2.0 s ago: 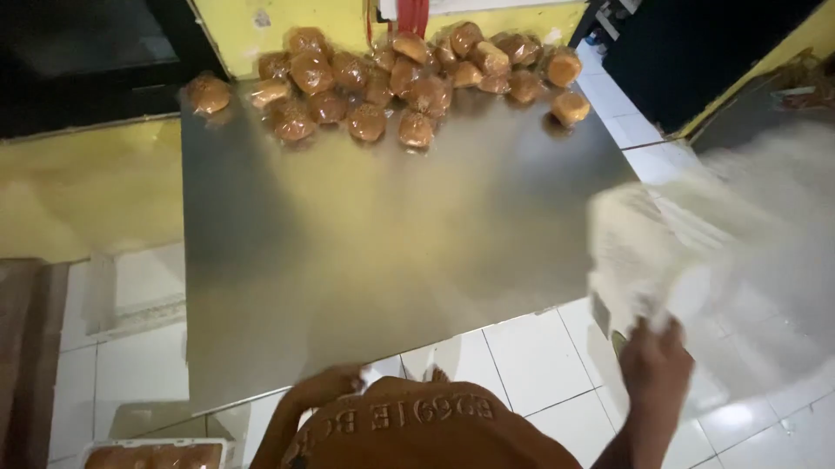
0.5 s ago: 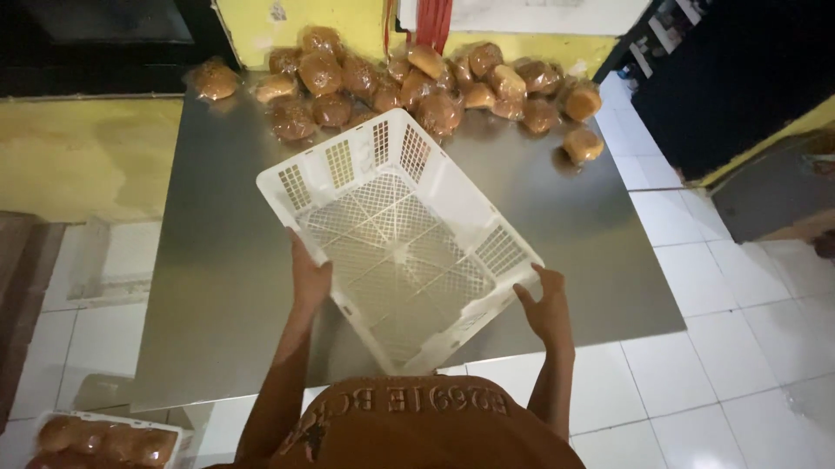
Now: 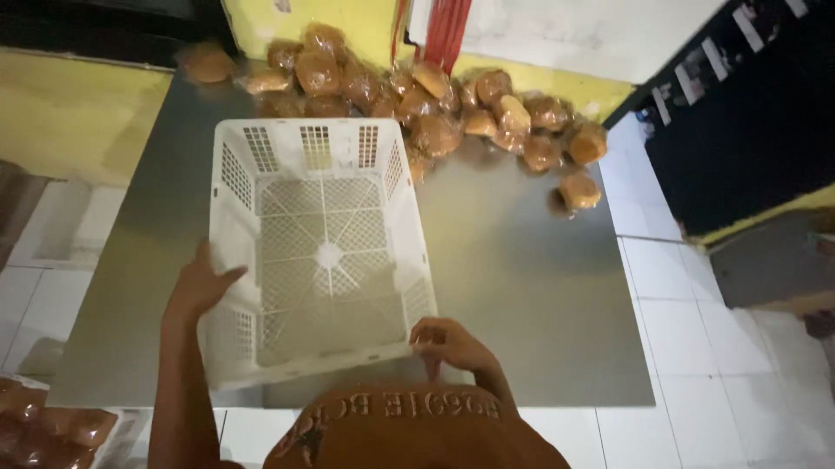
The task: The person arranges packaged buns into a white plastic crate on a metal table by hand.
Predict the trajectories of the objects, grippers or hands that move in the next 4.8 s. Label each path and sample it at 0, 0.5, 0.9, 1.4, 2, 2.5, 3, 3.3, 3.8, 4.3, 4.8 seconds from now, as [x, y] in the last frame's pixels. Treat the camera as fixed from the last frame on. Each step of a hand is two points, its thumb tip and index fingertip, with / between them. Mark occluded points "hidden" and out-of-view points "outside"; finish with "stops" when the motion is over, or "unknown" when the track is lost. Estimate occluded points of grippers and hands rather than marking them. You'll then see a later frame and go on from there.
white plastic crate: [324, 254] [312, 259] [315, 263] [308, 267] [330, 283] [388, 277] [388, 271] [368, 276] [342, 270] stops
plastic-wrapped bun: hidden hidden hidden [442, 162] [471, 277] [532, 265] [437, 322] [416, 365] [391, 356] [392, 356] [400, 357]
plastic-wrapped bun: [436, 134] [436, 134] [436, 134] [472, 190] [511, 322] [508, 335] stops
plastic-wrapped bun: [479, 122] [479, 122] [479, 122] [491, 182] [509, 265] [527, 253] stops
plastic-wrapped bun: [510, 139] [510, 139] [510, 139] [512, 165] [503, 195] stops
plastic-wrapped bun: [514, 115] [514, 115] [514, 115] [534, 135] [516, 159] stops
left hand: [243, 265]/[199, 235] [221, 276]/[197, 240] [221, 286]/[192, 253] [215, 290]/[188, 256] [239, 303]/[219, 262] [309, 294]/[290, 258] [312, 287]/[289, 253] [288, 288]/[262, 259] [258, 283]/[231, 254] [372, 359]/[373, 321] [393, 364]/[385, 336]
right hand: [420, 345]/[417, 344] [438, 200]/[447, 179] [385, 124]/[391, 96] [409, 171]/[425, 150] [458, 292]/[466, 268] [517, 268]/[538, 264] [434, 334]/[435, 300] [400, 372]/[413, 346] [358, 371]/[382, 331] [387, 359]/[394, 332] [486, 343]/[515, 320]

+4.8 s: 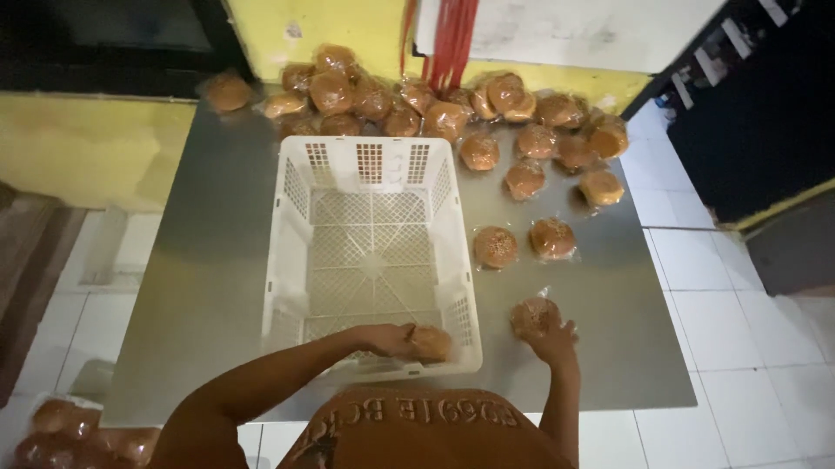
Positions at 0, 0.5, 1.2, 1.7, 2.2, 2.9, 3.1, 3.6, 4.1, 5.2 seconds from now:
plastic-wrapped bun: [429, 344] [428, 341] [424, 351] [415, 356] stops
plastic-wrapped bun: [535, 318] [529, 296] [419, 310] [414, 317] [416, 312] [427, 314] [430, 316] [425, 321] [425, 331] [425, 331]
plastic-wrapped bun: [494, 246] [494, 246] [494, 246] [494, 246] [494, 246] [486, 243] [493, 228] [408, 271] [410, 296] [417, 302]
left hand: [423, 350]/[413, 326] [426, 353]/[434, 348] [418, 365]/[421, 347] [409, 339]/[402, 291] [420, 323]/[412, 297] [431, 326]/[425, 300] [433, 322]/[428, 298] [419, 314]/[401, 289] [416, 316]/[409, 277] [419, 322]/[404, 283]
right hand: [515, 329]/[543, 304] [515, 304]/[548, 286] [428, 326]/[418, 288] [414, 332]/[416, 303] [420, 313]/[425, 283] [470, 245]/[499, 230] [490, 235]/[513, 227] [413, 267]/[417, 248] [408, 284]/[414, 280] [529, 235]/[545, 223]

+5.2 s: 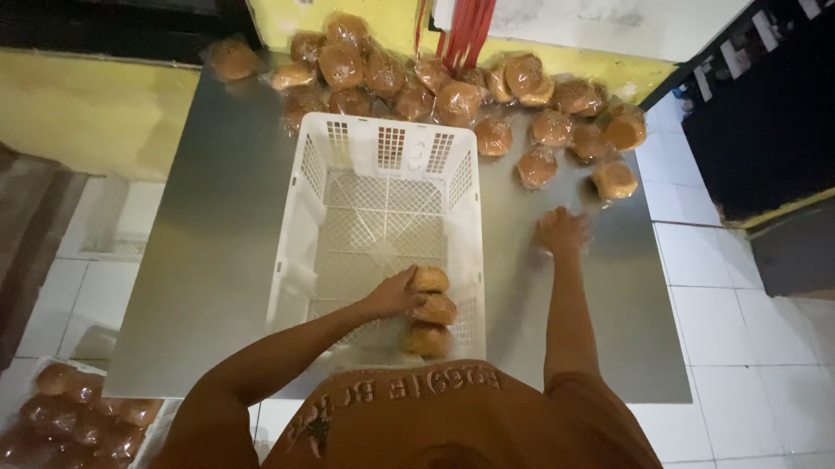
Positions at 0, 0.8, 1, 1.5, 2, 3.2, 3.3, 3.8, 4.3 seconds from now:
plastic-wrapped bun: [557, 231] [484, 180] [438, 211] [426, 248] [432, 262] [432, 251] [435, 249] [438, 257] [443, 262]
plastic-wrapped bun: [536, 167] [536, 167] [536, 167] [536, 167] [536, 167] [534, 172] [537, 170] [501, 151] [439, 228]
left hand: [428, 301]/[413, 261] [429, 296]/[413, 262] [426, 287]/[416, 263] [432, 288]/[431, 257] [440, 288]/[447, 270] [433, 298]/[428, 245] [433, 297]/[427, 243] [438, 296]/[433, 260] [445, 298]/[452, 274]
right hand: [541, 220]/[557, 209] [504, 175]/[504, 151] [435, 212]/[438, 188] [421, 245]/[430, 242] [415, 255]/[435, 253] [513, 177]/[541, 154] [517, 175]/[547, 153] [530, 156]/[532, 126] [445, 232]/[427, 212]

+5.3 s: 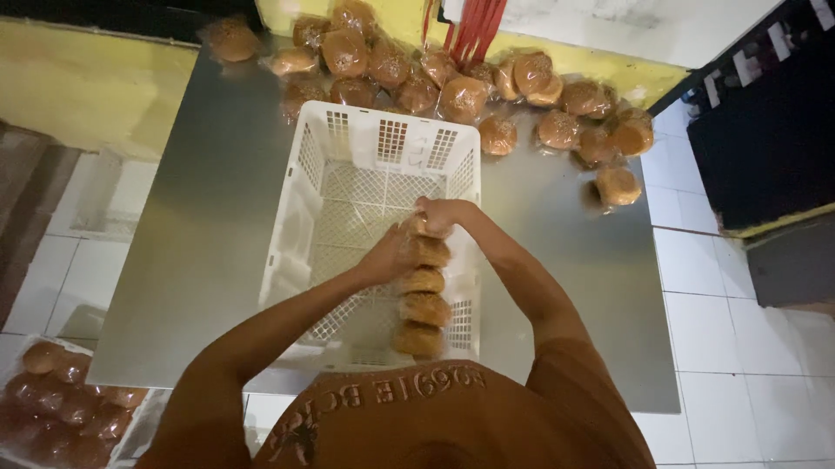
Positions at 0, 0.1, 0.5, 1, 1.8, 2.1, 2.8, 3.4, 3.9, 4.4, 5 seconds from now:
plastic-wrapped bun: [421, 225] [423, 222] [431, 221] [431, 216] [430, 228] [425, 231] [451, 192] stops
plastic-wrapped bun: [497, 134] [497, 134] [496, 132] [492, 142] [421, 196] [422, 204] [424, 193] [419, 186] [421, 182] [442, 184] [460, 188]
plastic-wrapped bun: [617, 186] [617, 186] [617, 186] [617, 186] [617, 186] [617, 186] [617, 186] [616, 173] [591, 157] [503, 131] [450, 162]
left hand: [432, 261]/[439, 235] [433, 249]/[438, 225] [426, 241]/[431, 217] [428, 250]/[421, 216] [435, 254]/[429, 222] [434, 242]/[406, 214] [424, 195]/[417, 179] [415, 191]/[405, 184] [417, 189]/[408, 176] [438, 195]/[432, 178] [452, 192]/[420, 160]
right hand: [425, 233]/[418, 204] [424, 234]/[421, 200] [481, 120]/[484, 105] [477, 133]/[492, 125] [418, 209]/[415, 181] [427, 209]/[419, 193] [421, 177]/[420, 172] [577, 170]/[617, 141] [586, 160]/[601, 158] [530, 130]/[512, 119] [458, 158]/[459, 148]

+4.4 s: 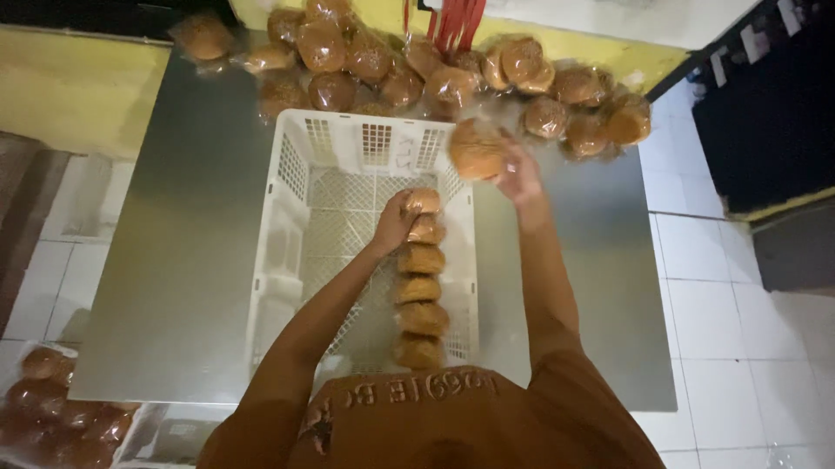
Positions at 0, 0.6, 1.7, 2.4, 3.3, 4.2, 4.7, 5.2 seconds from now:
white plastic crate: [365, 250] [365, 250] [377, 268] [363, 265] [353, 261] stops
plastic-wrapped bun: [420, 202] [436, 209] [410, 203] stops
plastic-wrapped bun: [478, 150] [425, 181] [441, 189] [403, 171] stops
plastic-wrapped bun: [449, 92] [449, 92] [449, 92] [449, 92] [450, 115] [525, 295] [358, 337] [347, 356]
left hand: [418, 210]/[412, 192] [430, 210]/[396, 176] [436, 206]/[414, 171] [387, 192]/[386, 179] [388, 198]/[384, 175] [392, 196]/[399, 200] [354, 243]/[355, 228] [349, 243]/[344, 225]
right hand: [510, 142]/[492, 130] [439, 170]/[441, 158] [486, 201]/[485, 199] [473, 189]/[464, 192] [427, 121]/[437, 96] [507, 300]/[536, 284] [358, 352]/[344, 309] [330, 356]/[315, 329]

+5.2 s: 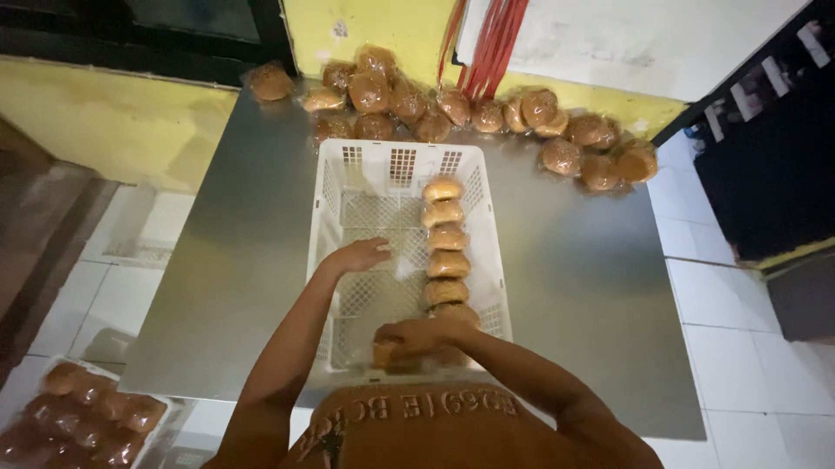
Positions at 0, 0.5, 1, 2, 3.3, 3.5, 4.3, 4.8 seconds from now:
plastic-wrapped bun: [393, 352] [399, 359] [396, 360] [416, 350] [422, 341] [425, 344] [421, 350] [424, 361]
plastic-wrapped bun: [561, 156] [561, 156] [561, 156] [561, 156] [531, 215] [536, 244] [411, 304] [413, 333]
left hand: [392, 256]/[386, 242] [387, 271]/[375, 253] [404, 304]/[398, 275] [419, 375]/[402, 336] [432, 355]/[406, 327] [435, 361]/[419, 324] [418, 374]/[388, 326] [405, 366]/[380, 347]
right hand: [378, 350]/[362, 329] [396, 336]/[378, 313] [414, 340]/[396, 316] [534, 218]/[533, 215] [511, 226]/[543, 206] [521, 253]/[551, 239] [411, 316]/[400, 290] [437, 346]/[448, 331]

